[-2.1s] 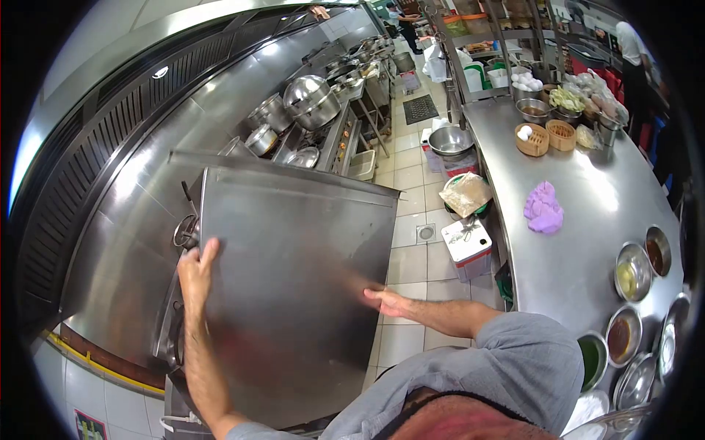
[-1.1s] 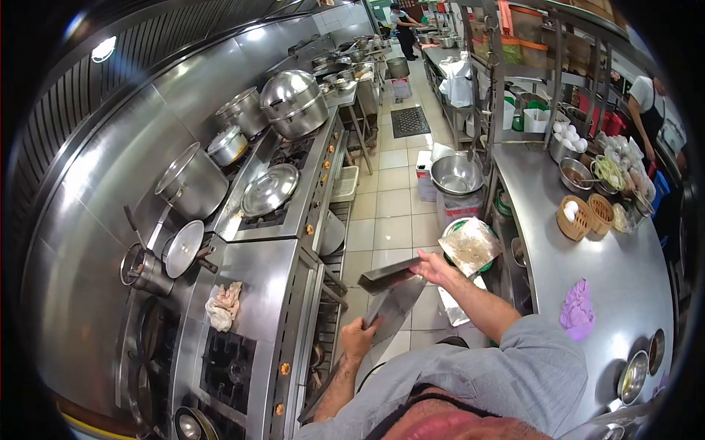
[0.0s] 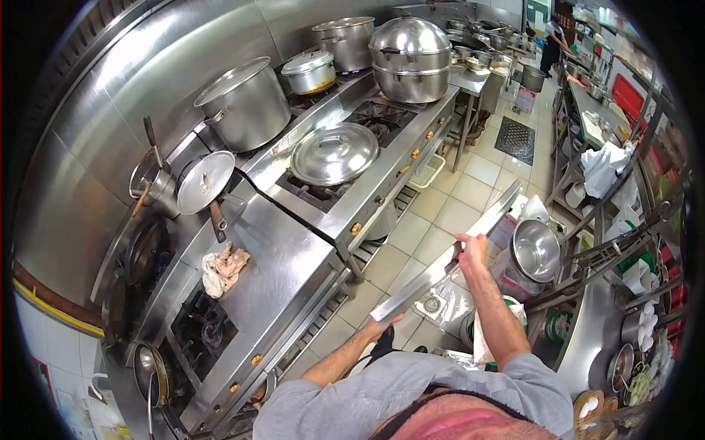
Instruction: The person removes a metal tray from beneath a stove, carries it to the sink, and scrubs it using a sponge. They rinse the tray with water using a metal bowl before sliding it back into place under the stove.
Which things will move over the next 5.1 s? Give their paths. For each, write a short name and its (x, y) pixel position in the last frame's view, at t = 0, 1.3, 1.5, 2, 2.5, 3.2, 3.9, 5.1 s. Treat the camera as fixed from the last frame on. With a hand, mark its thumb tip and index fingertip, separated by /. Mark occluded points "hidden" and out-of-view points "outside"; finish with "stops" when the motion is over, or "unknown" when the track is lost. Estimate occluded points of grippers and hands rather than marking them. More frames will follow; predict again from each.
large stainless steel drip tray: (438, 275) (459, 263) (462, 249) (462, 237) (459, 244) (440, 247) (401, 213) hidden
left hand: (397, 313)/(401, 309) (381, 269)/(380, 269) (385, 264)/(384, 264) (392, 258)/(390, 258) (392, 262)/(390, 263) (369, 254)/(366, 251) (395, 258)/(390, 254) (386, 222)/(382, 229)
right hand: (457, 235)/(469, 230) (546, 292)/(548, 293) (545, 275)/(549, 276) (538, 260)/(541, 261) (539, 275)/(540, 275) (502, 283)/(504, 283) (411, 244)/(411, 240) (443, 58)/(442, 53)

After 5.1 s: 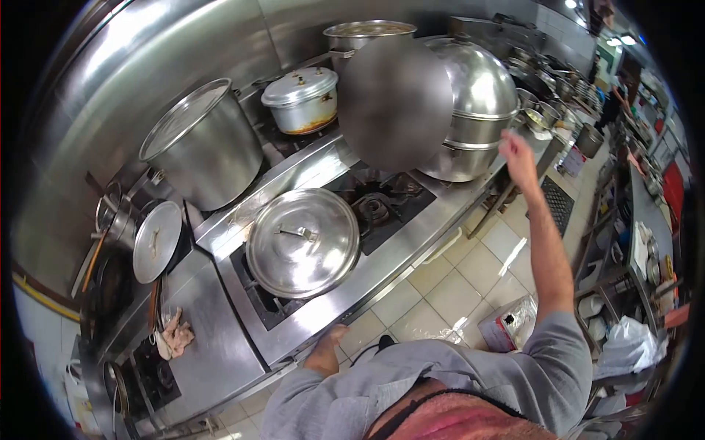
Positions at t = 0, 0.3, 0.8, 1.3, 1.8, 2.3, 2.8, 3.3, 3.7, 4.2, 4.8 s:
domed steel steamer lid: (471, 79) (453, 82) (439, 73) (433, 67) (425, 58) (415, 48) (450, 64) (447, 77) (451, 84) stops
left hand: (350, 328)/(347, 329) (334, 337)/(329, 340) (337, 404)/(335, 408) (344, 432)/(346, 437) outside (345, 439)/(345, 439) (346, 384)/(341, 385) (344, 392)/(340, 395) (342, 393)/(342, 397) (331, 418)/(328, 422) outside
right hand: (501, 144)/(503, 132) (465, 35)/(464, 26) (433, 31)/(425, 25) (353, 39)/(345, 32) (292, 39)/(290, 28) outside (462, 7)/(458, 3) (452, 25)/(451, 20) (445, 30)/(441, 24) (373, 53)/(361, 44) (193, 390)/(181, 379)

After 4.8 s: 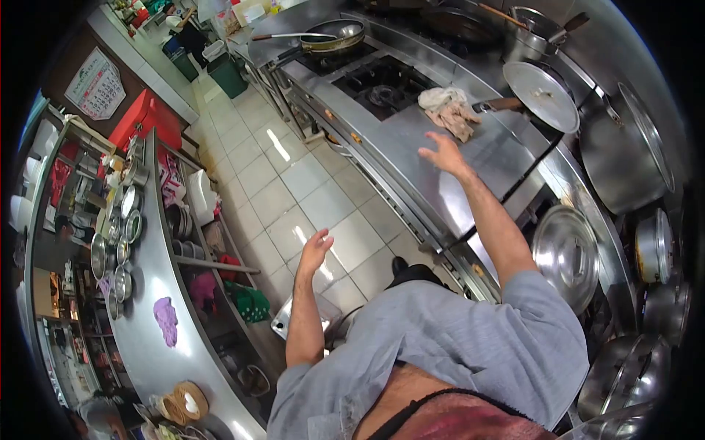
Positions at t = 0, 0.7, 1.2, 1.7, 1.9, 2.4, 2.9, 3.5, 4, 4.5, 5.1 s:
pinkish crumpled rag: (455, 118) (433, 133) (405, 129) (405, 129) hidden hidden hidden hidden hidden hidden hidden
left hand: (333, 239)/(326, 230) (325, 134)/(327, 131) (394, 98)/(404, 103) (280, 106)/(285, 109) (232, 137)/(237, 140) (190, 161)/(192, 164) (179, 131)/(181, 135) (159, 100)/(159, 102) (136, 92)/(135, 94) (152, 87)/(151, 90) (186, 51)/(183, 54)
right hand: (422, 151)/(427, 134) (433, 123)/(441, 121) (383, 84)/(391, 81) (366, 92)/(371, 82) (295, 86)/(293, 78) (263, 141)/(265, 139) (264, 111)/(265, 113) (230, 97)/(232, 97) (241, 99)/(244, 99) (205, 60)/(208, 59) (248, 14)/(253, 15)

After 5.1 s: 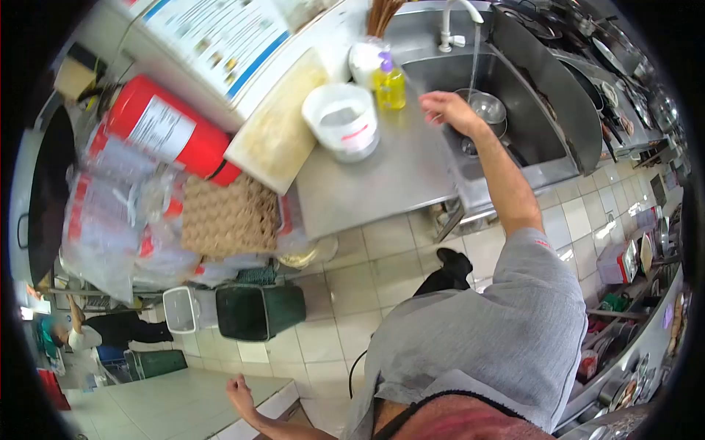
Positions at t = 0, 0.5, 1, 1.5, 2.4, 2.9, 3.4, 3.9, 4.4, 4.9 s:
left hand: (239, 375)/(242, 385) (351, 240)/(341, 243) (358, 327)/(354, 338) (346, 342)/(329, 347) outside outside outside outside outside unknown
right hand: (425, 102)/(421, 101) (462, 40)/(458, 40) (454, 37)/(453, 40) (442, 97)/(444, 104) outside outside outside outside outside outside

